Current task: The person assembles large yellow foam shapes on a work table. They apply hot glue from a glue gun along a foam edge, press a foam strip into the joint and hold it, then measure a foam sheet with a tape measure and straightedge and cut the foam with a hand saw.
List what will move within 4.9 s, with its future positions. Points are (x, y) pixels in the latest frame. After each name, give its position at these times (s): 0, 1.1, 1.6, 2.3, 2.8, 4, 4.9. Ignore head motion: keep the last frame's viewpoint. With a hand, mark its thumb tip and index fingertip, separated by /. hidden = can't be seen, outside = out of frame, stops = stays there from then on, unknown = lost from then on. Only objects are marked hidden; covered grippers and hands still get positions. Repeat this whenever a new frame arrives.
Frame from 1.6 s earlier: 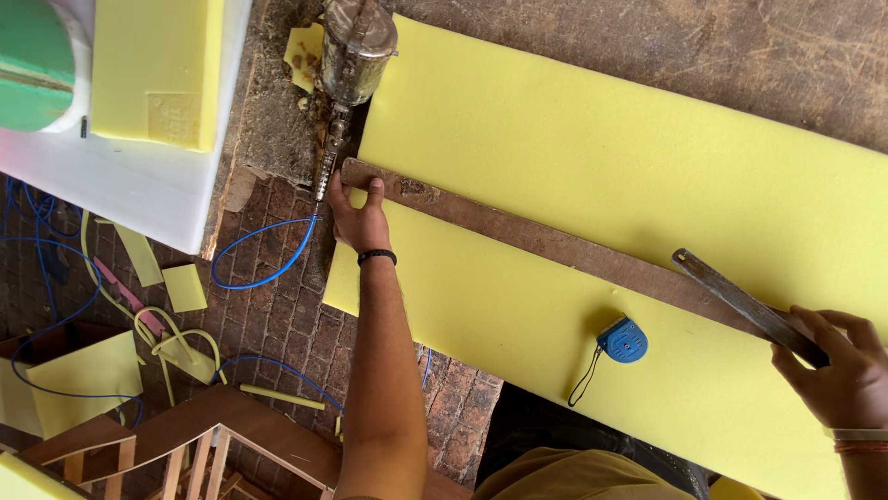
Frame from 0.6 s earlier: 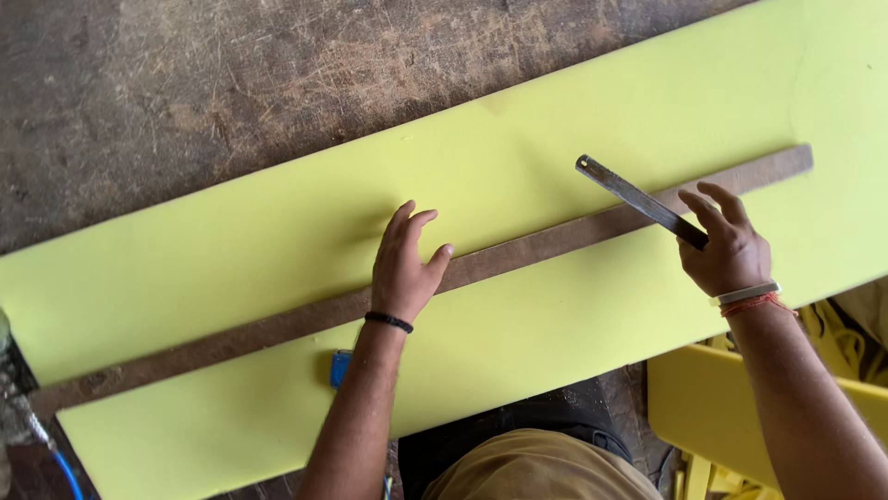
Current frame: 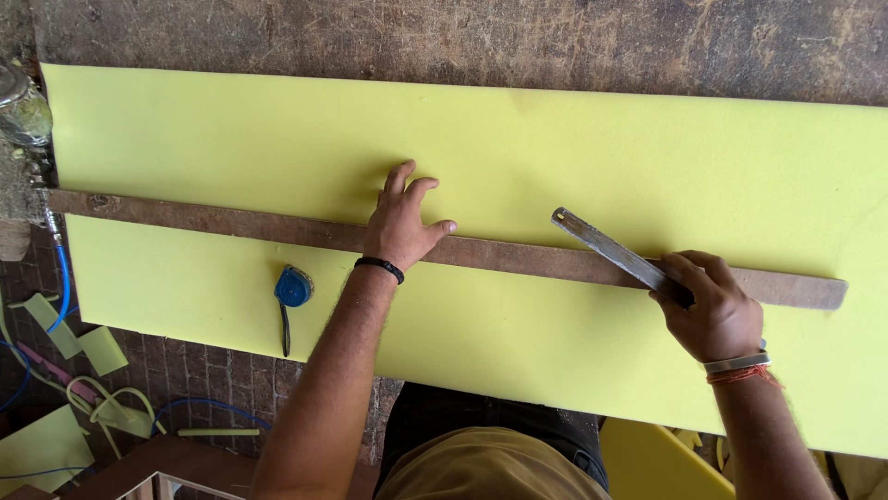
long wooden straightedge: (465, 251) (315, 197) (295, 197) (281, 200) (290, 200) (387, 217) (389, 197)
metal saw blade: (622, 257) (228, 153) (106, 163) (106, 176) (141, 179) (310, 191) (451, 193)
left hand: (451, 228)/(432, 186) (242, 194)/(157, 180) (236, 192)/(157, 184) (243, 194)/(159, 181) (243, 198)/(165, 184) (367, 221)/(291, 198) (513, 218)/(445, 189)
right hand: (654, 294)/(669, 261) (315, 200)/(312, 201) (189, 174)/(165, 155) (167, 181)/(131, 168) (178, 179)/(140, 173) (359, 202)/(326, 187) (493, 202)/(466, 192)

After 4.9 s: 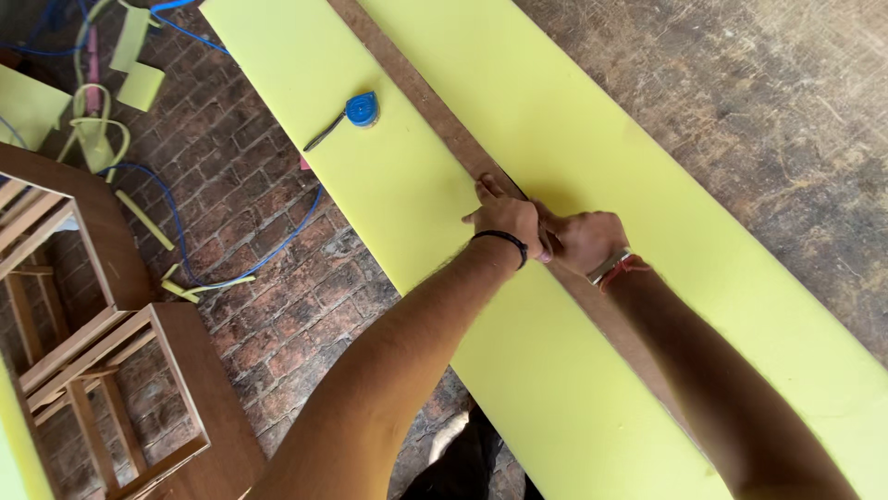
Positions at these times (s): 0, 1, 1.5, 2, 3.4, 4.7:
long wooden straightedge: (479, 164) (483, 195) (628, 441) outside (667, 432) outside
metal saw blade: (524, 199) outside outside outside outside outside
left hand: (545, 262)/(517, 200) (515, 278)/(535, 237) outside outside (645, 359)/(573, 325) outside/(637, 418)
right hand: (546, 234)/(536, 207) outside outside outside outside outside

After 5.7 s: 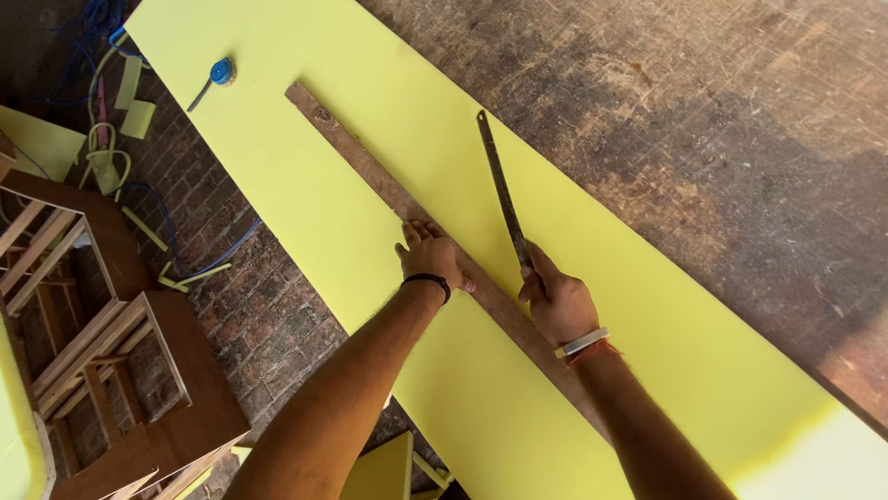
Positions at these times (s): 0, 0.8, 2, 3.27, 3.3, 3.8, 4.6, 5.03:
long wooden straightedge: (479, 285) (471, 291) (522, 338) (534, 353) (536, 355) (540, 325) stops
metal saw blade: (502, 192) (435, 227) (627, 426) outside outside (682, 393) hidden hidden
yellow foam offcut with torn end: hidden hidden hidden (691, 253) (724, 257) (849, 233) (849, 233) hidden
left hand: (474, 290)/(424, 219) (477, 298)/(419, 223) (580, 403)/(543, 334) (584, 397)/(533, 320) (587, 398)/(534, 321) (548, 411)/(539, 367) (352, 482)/(374, 466) (321, 452)/(325, 446)
right hand: (529, 273)/(529, 251) (442, 243)/(430, 216) (651, 450)/(621, 427) outside outside (668, 491)/(663, 483) (416, 447)/(431, 414) (380, 375)/(397, 377)

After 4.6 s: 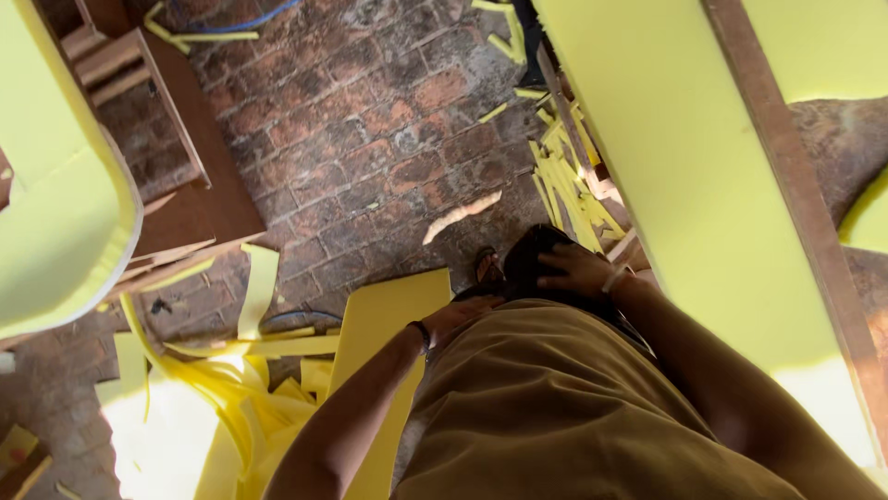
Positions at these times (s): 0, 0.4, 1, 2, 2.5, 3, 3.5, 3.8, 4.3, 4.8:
left hand: (483, 292)/(486, 285) (406, 264)/(399, 261) (314, 74)/(323, 81) outside outside outside outside outside outside outside
right hand: (535, 278)/(539, 254) (506, 205)/(501, 214) outside outside outside outside outside outside outside outside

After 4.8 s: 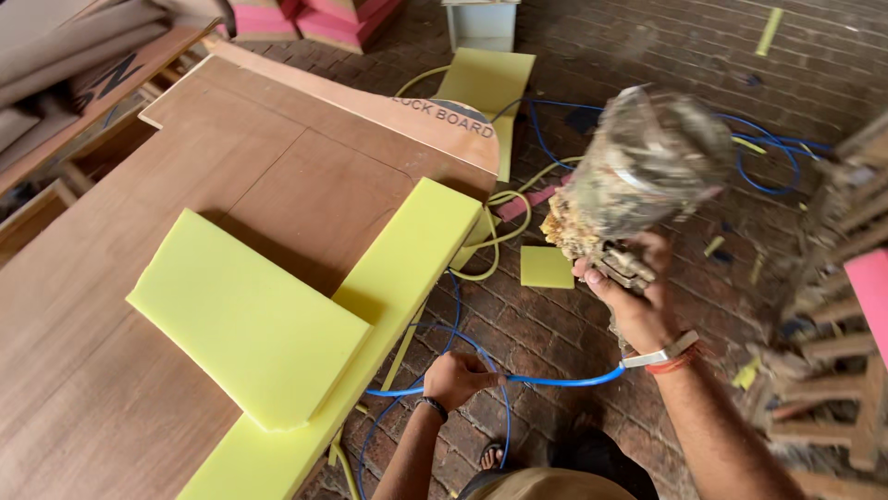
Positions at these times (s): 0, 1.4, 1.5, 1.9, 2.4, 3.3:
metal glue spray gun: (631, 187) (369, 0) (365, 8) (373, 7) (407, 8) (419, 4)
blue air hose: (555, 382) (477, 121) (479, 109) (498, 77) (525, 97) (529, 114)
left hand: (501, 383)/(480, 383) (474, 193)/(466, 212) (474, 184)/(465, 203) (495, 150)/(487, 171) (504, 167)/(489, 192) (504, 180)/(487, 201)
right hand: (596, 275)/(613, 243) (408, 84)/(404, 83) (406, 85)/(402, 86) (411, 78)/(410, 80) (451, 79)/(447, 79) (450, 74)/(444, 74)

